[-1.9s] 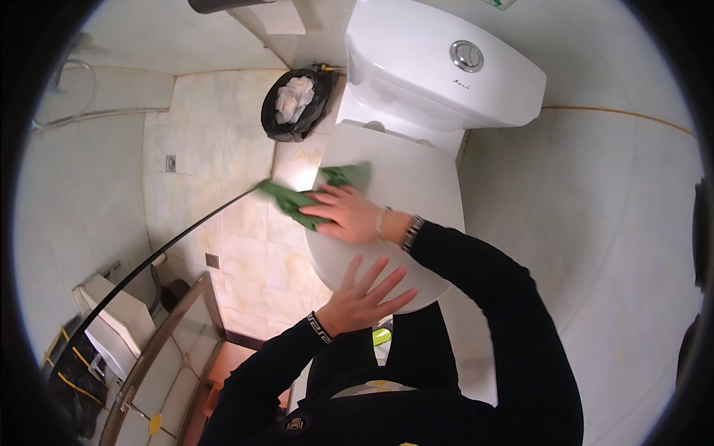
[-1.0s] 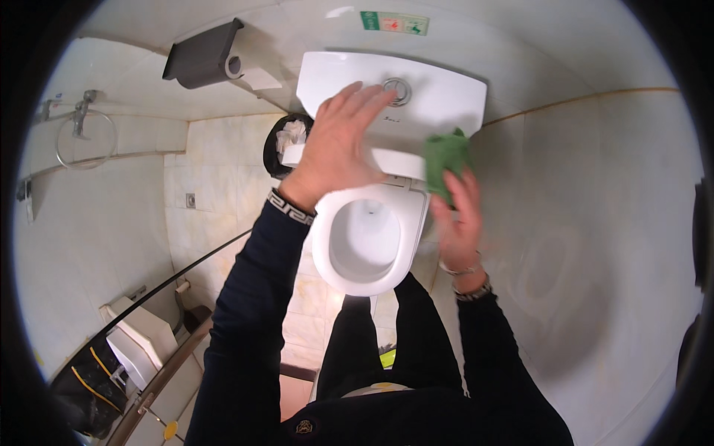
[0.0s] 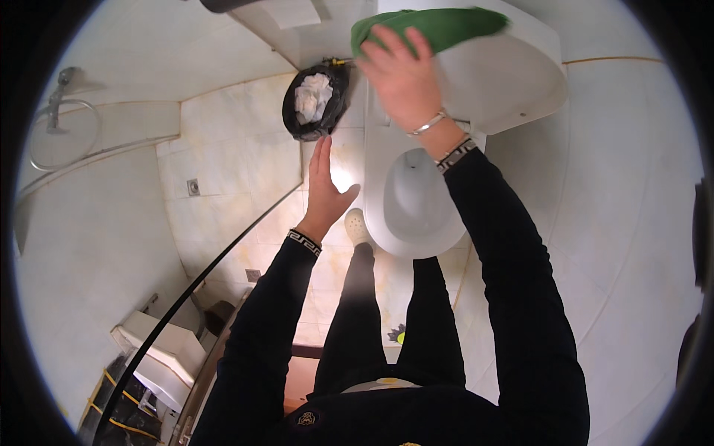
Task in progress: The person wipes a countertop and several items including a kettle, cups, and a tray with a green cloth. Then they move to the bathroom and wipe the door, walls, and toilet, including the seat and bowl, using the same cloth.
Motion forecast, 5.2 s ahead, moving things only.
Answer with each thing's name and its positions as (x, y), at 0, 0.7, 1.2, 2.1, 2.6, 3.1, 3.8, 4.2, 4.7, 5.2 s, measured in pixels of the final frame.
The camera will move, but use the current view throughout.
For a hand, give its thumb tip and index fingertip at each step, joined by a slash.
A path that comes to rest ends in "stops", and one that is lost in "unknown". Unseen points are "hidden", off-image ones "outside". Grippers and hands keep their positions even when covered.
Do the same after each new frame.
green cloth: (430, 29) (388, 226) (379, 242) (478, 177) (360, 195) (494, 203) (513, 9) (508, 6) (498, 1) (575, 77)
white toilet lid: (474, 72) (474, 72) (474, 72) (474, 72) (474, 72) (474, 72) (487, 80) (484, 78) (489, 83) (493, 71)
left hand: (356, 185)/(330, 137) (359, 245)/(341, 209) (364, 243)/(351, 210) (377, 240)/(361, 209) (370, 244)/(350, 223) (370, 221)/(348, 192) (433, 106)/(431, 25) (438, 103)/(437, 29) (438, 110)/(427, 37) (436, 88)/(439, 11)
right hand: (382, 74)/(365, 64) (373, 238)/(366, 227) (383, 256)/(373, 246) (481, 187)/(488, 177) (368, 212)/(361, 200) (502, 208)/(502, 199) (530, 32)/(498, 10) (525, 30)/(490, 13) (516, 23)/(482, 11) (583, 85)/(585, 69)

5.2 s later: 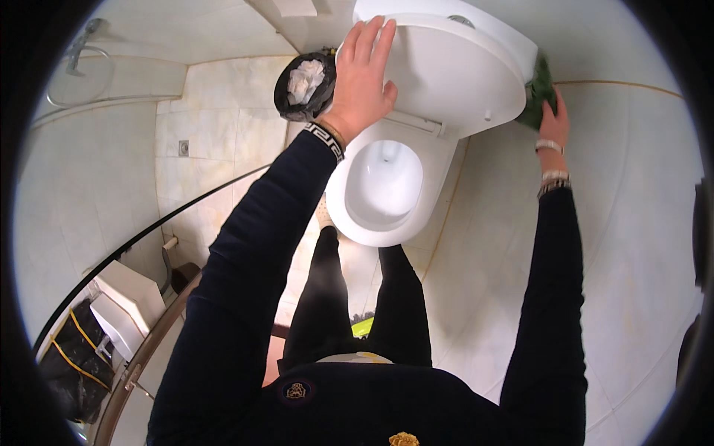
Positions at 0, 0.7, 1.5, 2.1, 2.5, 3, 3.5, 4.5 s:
green cloth: (539, 91) (435, 143) (337, 196) (341, 184) (407, 221) (326, 139) (408, 246) (433, 172)
white toilet lid: (444, 74) (440, 105) stops
white toilet seat: (385, 182) (385, 182) (385, 182) (385, 182) (385, 182) (385, 182) (385, 180) (436, 113)
left hand: (390, 81)/(394, 23) (348, 231)/(326, 221) (328, 214)/(337, 216) (330, 213)/(324, 209) (347, 235)/(336, 230) (336, 229)/(333, 225) (345, 234)/(351, 234) (377, 18)/(383, 54)
right hand: (545, 99)/(550, 86) (430, 163)/(426, 144) (336, 226)/(327, 214) (343, 193)/(335, 175) (419, 226)/(406, 218) (341, 155)/(333, 141) (415, 261)/(410, 250) (425, 198)/(423, 186)

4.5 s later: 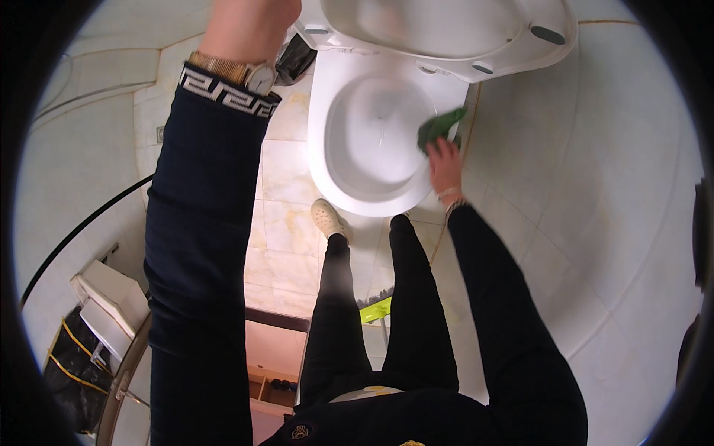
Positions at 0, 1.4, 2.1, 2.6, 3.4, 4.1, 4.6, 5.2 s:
green cloth: (440, 127) (334, 72) (442, 101) (407, 74) (319, 159) (322, 103) (412, 187) (450, 110)
white toilet seat: (437, 30) (422, 26) stops
right hand: (432, 159)/(428, 145) (337, 89)/(326, 78) (447, 116)/(449, 99) (408, 91)/(408, 71) (337, 188)/(330, 169) (312, 142)/(313, 126) (432, 197)/(425, 187) (443, 137)/(456, 123)

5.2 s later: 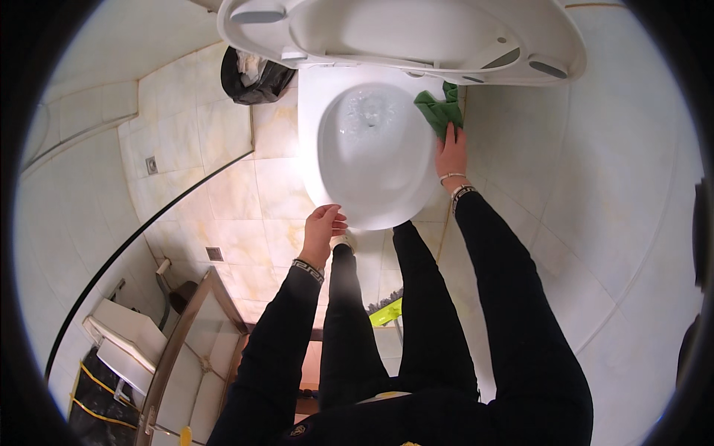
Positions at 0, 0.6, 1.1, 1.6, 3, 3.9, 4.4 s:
green cloth: (441, 110) (432, 132) (451, 79) (435, 82) (308, 96) (306, 41) outside
white toilet seat: (402, 37) (399, 26) (376, 167) (371, 149) stops
left hand: (336, 207)/(340, 207) outside (324, 256)/(334, 226) (353, 250)/(356, 220) (328, 256)/(320, 233) (343, 258)/(339, 236) (365, 251)/(362, 227)
right hand: (437, 139)/(448, 123) (438, 155)/(444, 137) (443, 89)/(445, 84) (412, 100)/(415, 96) (326, 104)/(314, 98) (307, 30)/(317, 23) (295, 15)/(268, 9)

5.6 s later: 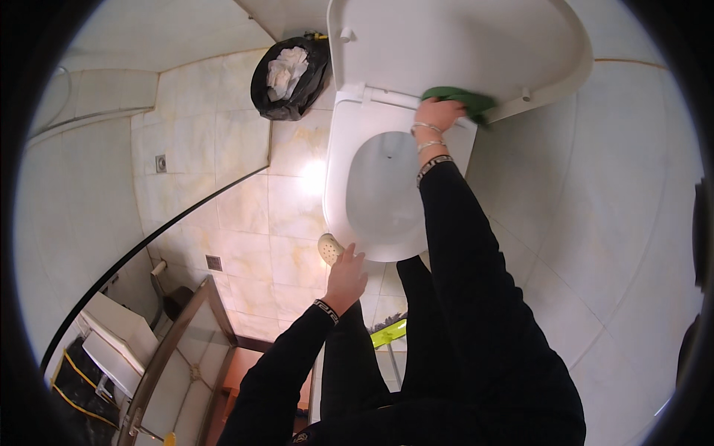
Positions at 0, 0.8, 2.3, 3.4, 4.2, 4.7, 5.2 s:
green cloth: (461, 101) (445, 108) (464, 225) (468, 164) (345, 180) (436, 158) (258, 269)
white toilet lid: (457, 45) (457, 45) (400, 193) (388, 171) stops
left hand: (364, 276)/(362, 254) (347, 256)/(341, 235) (330, 273)/(351, 252) (366, 222)/(323, 182) (359, 223)/(323, 192) (361, 262)/(341, 232) (274, 293)/(261, 277)
right hand: (437, 96)/(458, 102) (429, 125)/(443, 108) (471, 231)/(476, 221) (466, 175)/(470, 158) (351, 210)/(337, 194) (433, 177)/(434, 163) (267, 278)/(265, 269)

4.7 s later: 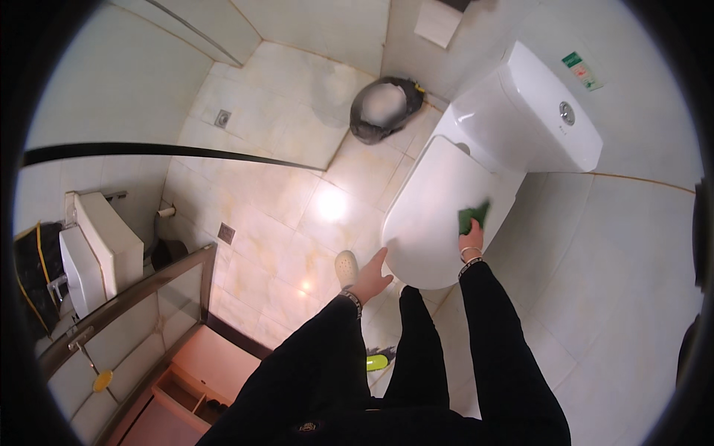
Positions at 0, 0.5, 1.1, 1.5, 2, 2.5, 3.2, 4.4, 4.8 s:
green cloth: (472, 217) (322, 242) (100, 68) hidden (115, 96) (94, 61) hidden hidden hidden
left hand: (392, 277)/(384, 247) (326, 268)/(317, 251) (100, 125)/(95, 104) unknown
right hand: (465, 231)/(469, 221) (328, 252)/(329, 244) (97, 135)/(101, 52) unknown

